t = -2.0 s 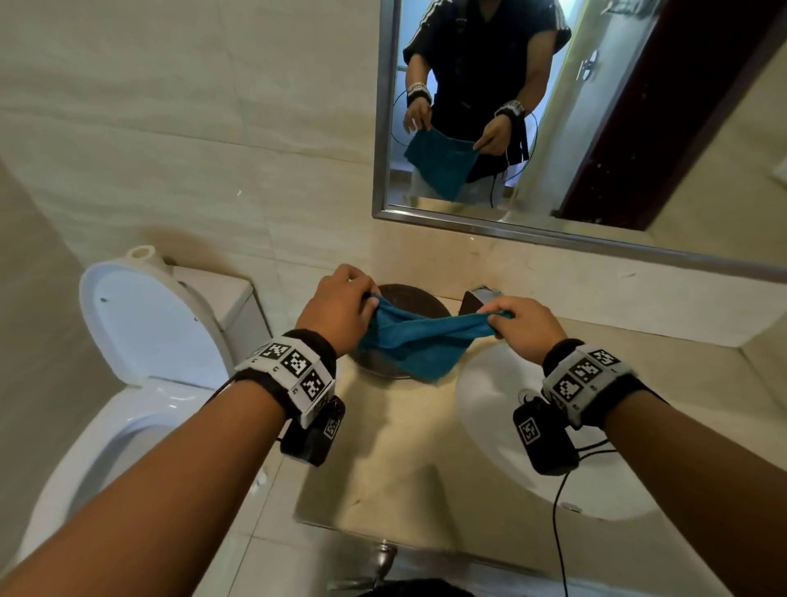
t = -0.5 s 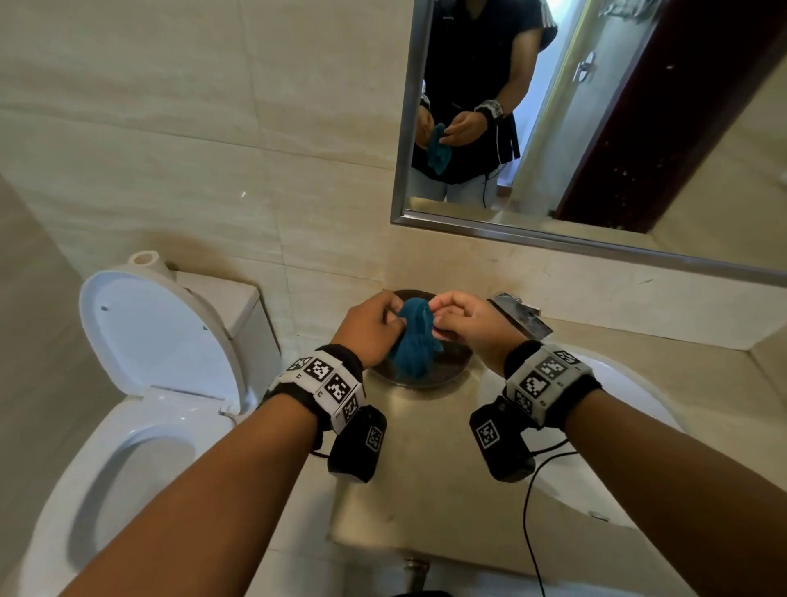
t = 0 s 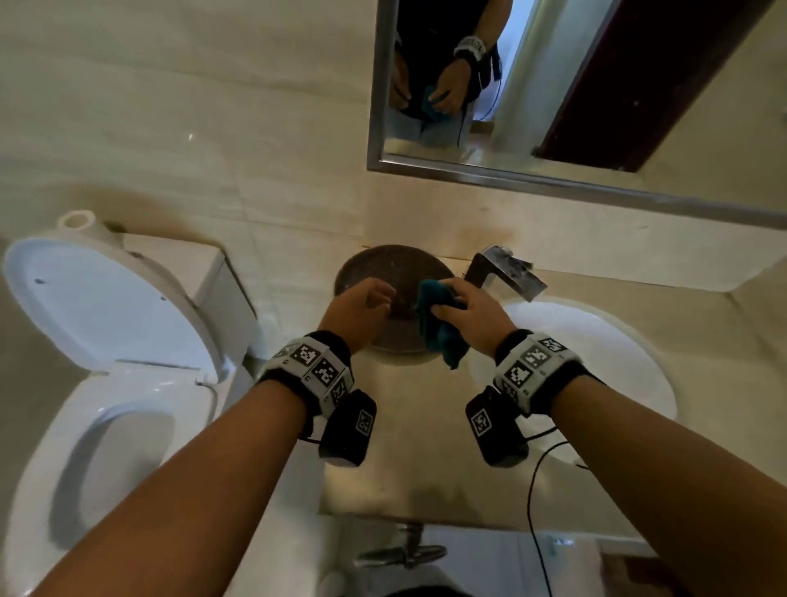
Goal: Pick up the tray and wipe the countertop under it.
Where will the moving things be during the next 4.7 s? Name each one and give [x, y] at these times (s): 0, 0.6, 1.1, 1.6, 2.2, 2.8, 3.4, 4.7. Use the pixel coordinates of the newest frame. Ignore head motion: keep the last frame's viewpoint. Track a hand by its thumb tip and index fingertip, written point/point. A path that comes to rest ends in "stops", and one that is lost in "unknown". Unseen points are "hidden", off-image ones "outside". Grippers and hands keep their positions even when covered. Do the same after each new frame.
teal cleaning rag: [439, 320] [447, 323] [435, 327] [441, 330] [449, 327] [463, 339] [438, 349] [421, 349]
round dark brown tray: [396, 299] [396, 299] [406, 309] [406, 310] [391, 302] [341, 286] [335, 286] [335, 292]
left hand: [383, 303]/[392, 292] [358, 314]/[353, 305] [362, 319]/[350, 301] [362, 322]/[352, 310] [341, 316]/[335, 296] [294, 310]/[284, 291] [286, 309]/[274, 292] [286, 317]/[272, 301]
right hand: [432, 302]/[429, 287] [444, 303]/[452, 298] [438, 310]/[442, 304] [440, 318]/[444, 307] [451, 318]/[451, 303] [466, 336]/[475, 321] [444, 352]/[448, 345] [425, 364]/[423, 337]

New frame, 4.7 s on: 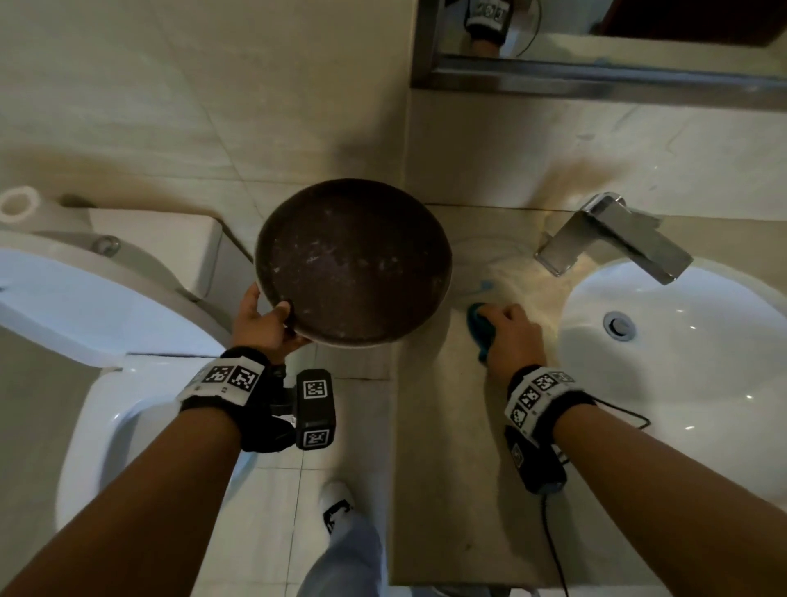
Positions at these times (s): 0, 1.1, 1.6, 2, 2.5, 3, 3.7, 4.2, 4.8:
teal cleaning rag: [480, 327] [481, 355] [466, 321] [493, 319] [504, 323] [453, 326] [493, 314] [431, 343] [425, 332]
round dark brown tray: [353, 262] [355, 271] [331, 270] [315, 268] [314, 272] [325, 270] [329, 269] [322, 265] [330, 261]
left hand: [288, 307]/[264, 281] [283, 302]/[270, 272] [260, 307]/[247, 278] [245, 311]/[231, 282] [246, 313]/[227, 282] [260, 311]/[245, 280] [264, 308]/[248, 281] [259, 309]/[241, 286] [267, 306]/[247, 280]
right hand: [486, 350]/[481, 310] [487, 372]/[477, 341] [459, 346]/[461, 319] [498, 337]/[499, 304] [518, 337]/[507, 309] [473, 332]/[453, 312] [507, 325]/[495, 302] [450, 346]/[427, 330] [440, 340]/[419, 320]

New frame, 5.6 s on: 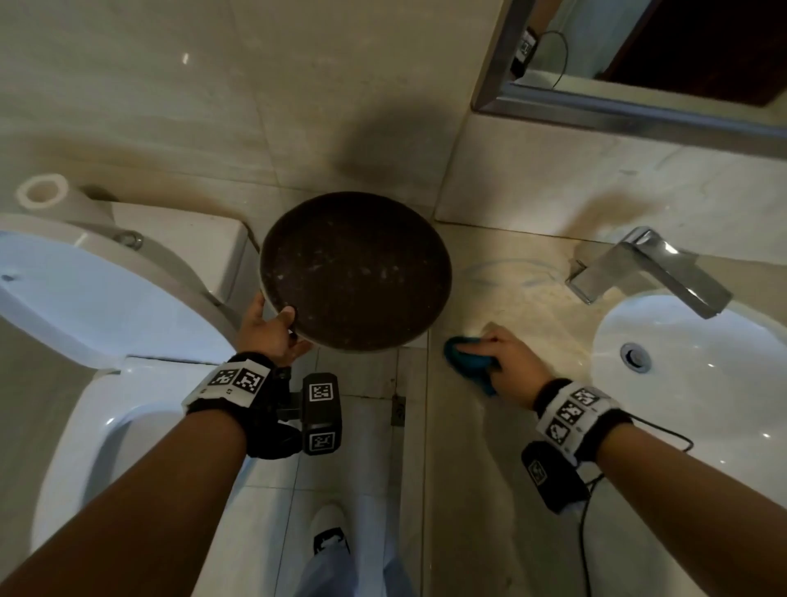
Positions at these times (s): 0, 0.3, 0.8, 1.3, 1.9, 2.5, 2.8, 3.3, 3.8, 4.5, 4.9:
teal cleaning rag: [469, 361] [555, 303] [469, 339] [468, 277] [455, 325] [483, 304] [537, 278] [510, 283] [474, 258] [468, 247] [478, 322]
right hand: [488, 366]/[463, 345] [548, 324]/[557, 296] [477, 350]/[465, 326] [472, 297]/[468, 271] [467, 334]/[446, 309] [484, 316]/[483, 294] [545, 294]/[545, 267] [525, 288]/[515, 267] [483, 276]/[471, 246] [481, 263]/[465, 241] [504, 322]/[471, 310]

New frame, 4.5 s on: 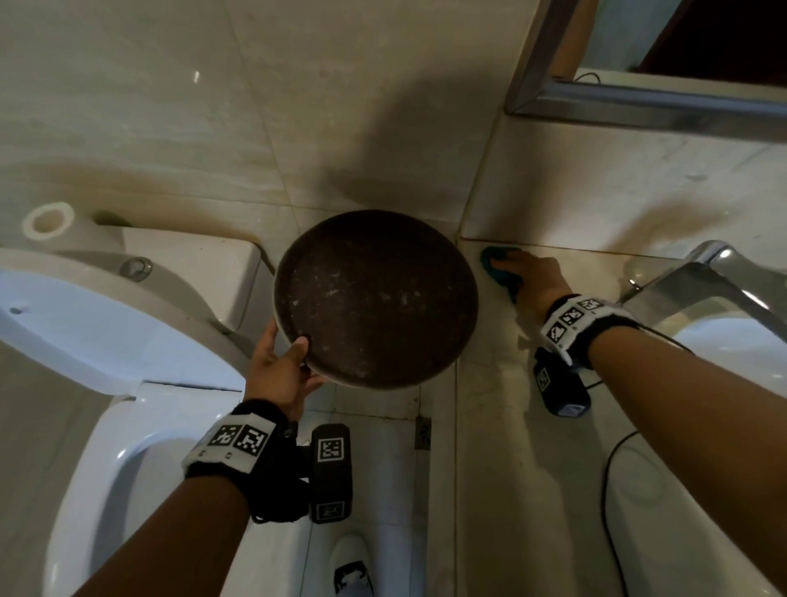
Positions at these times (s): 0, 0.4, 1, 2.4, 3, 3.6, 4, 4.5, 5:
teal cleaning rag: [499, 267] [514, 356] [535, 310] [484, 287] [617, 352] [539, 404] [557, 356] [511, 482] [615, 443]
round dark brown tray: [376, 299] [377, 299] [378, 299] [356, 297] [374, 313] [387, 321] [390, 324] [382, 320] [429, 340]
left hand: [305, 339]/[285, 311] [309, 338]/[289, 310] [312, 339]/[290, 310] [284, 346]/[261, 314] [297, 364]/[276, 324] [308, 370]/[285, 333] [307, 373]/[287, 334] [304, 365]/[283, 329] [345, 392]/[316, 348]
right hand: [515, 285]/[496, 260] [546, 356]/[506, 342] [544, 335]/[528, 305] [488, 309]/[487, 289] [622, 376]/[620, 341] [553, 418]/[534, 383] [559, 381]/[554, 340] [529, 491]/[497, 486] [622, 476]/[611, 418]

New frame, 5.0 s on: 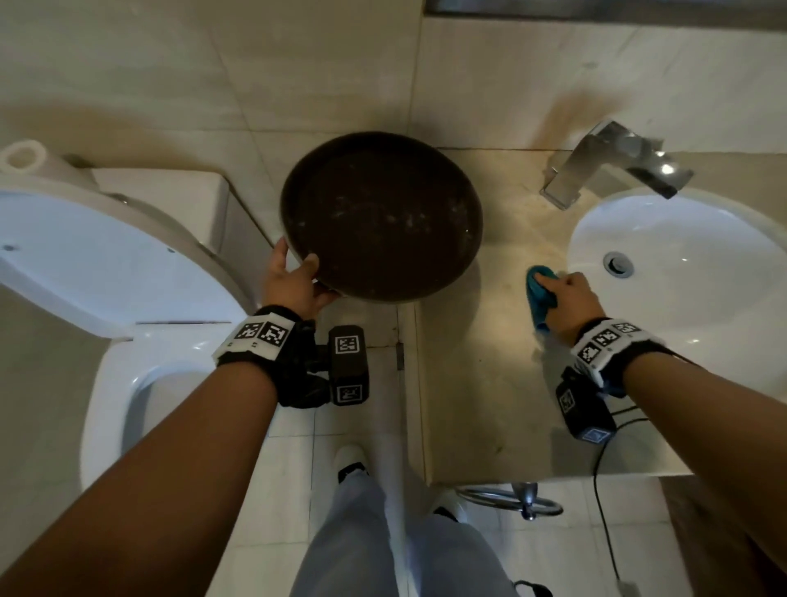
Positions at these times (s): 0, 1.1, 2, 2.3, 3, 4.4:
teal cleaning rag: [540, 295] [486, 365] [528, 353] [559, 280] [539, 255] [547, 247]
round dark brown tray: [381, 217] [403, 236] [418, 233] [427, 231] [438, 223] [464, 217]
left hand: [317, 261]/[289, 234] [344, 280]/[316, 252] [361, 273]/[334, 244] [370, 266]/[346, 238] [382, 251]/[361, 226] [403, 255]/[390, 235]
right hand: [544, 317]/[537, 278] [487, 374]/[471, 343] [549, 355]/[529, 358] [567, 280]/[549, 258] [540, 256]/[533, 232] [547, 250]/[541, 227]

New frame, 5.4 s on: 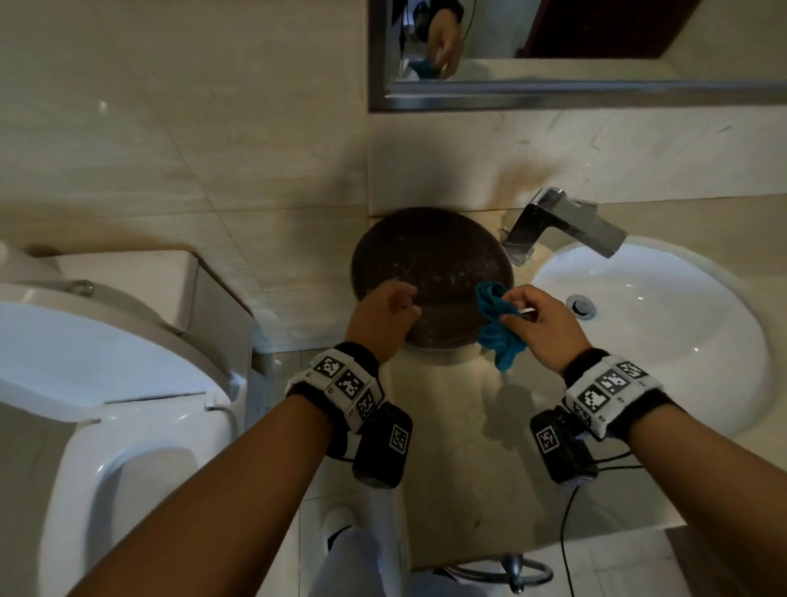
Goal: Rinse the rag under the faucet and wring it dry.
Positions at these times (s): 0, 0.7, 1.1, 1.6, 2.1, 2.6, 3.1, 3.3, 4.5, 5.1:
teal cleaning rag: [498, 324] [478, 310] [526, 309] [695, 367] [723, 363] [753, 317] [693, 316] [662, 319] [592, 285] [592, 286]
chrome faucet handle: [585, 207] [585, 207] [585, 207] [585, 207] [585, 207] [585, 207] [585, 207] [585, 207] [574, 192] [583, 194]
left hand: [417, 306]/[414, 289] [444, 286]/[453, 271] [503, 289]/[500, 289] [664, 331]/[680, 344] [704, 356]/[700, 334] [713, 296]/[712, 307] [671, 310]/[676, 314] [640, 307]/[644, 309] [575, 272]/[574, 268] [576, 270]/[574, 265]
right hand: [500, 316]/[498, 303] [508, 281]/[495, 284] [593, 260]/[577, 259] [755, 296]/[756, 305] outside outside [703, 268]/[719, 266] [680, 249]/[669, 250] [582, 201]/[577, 203] [605, 222]/[599, 215]

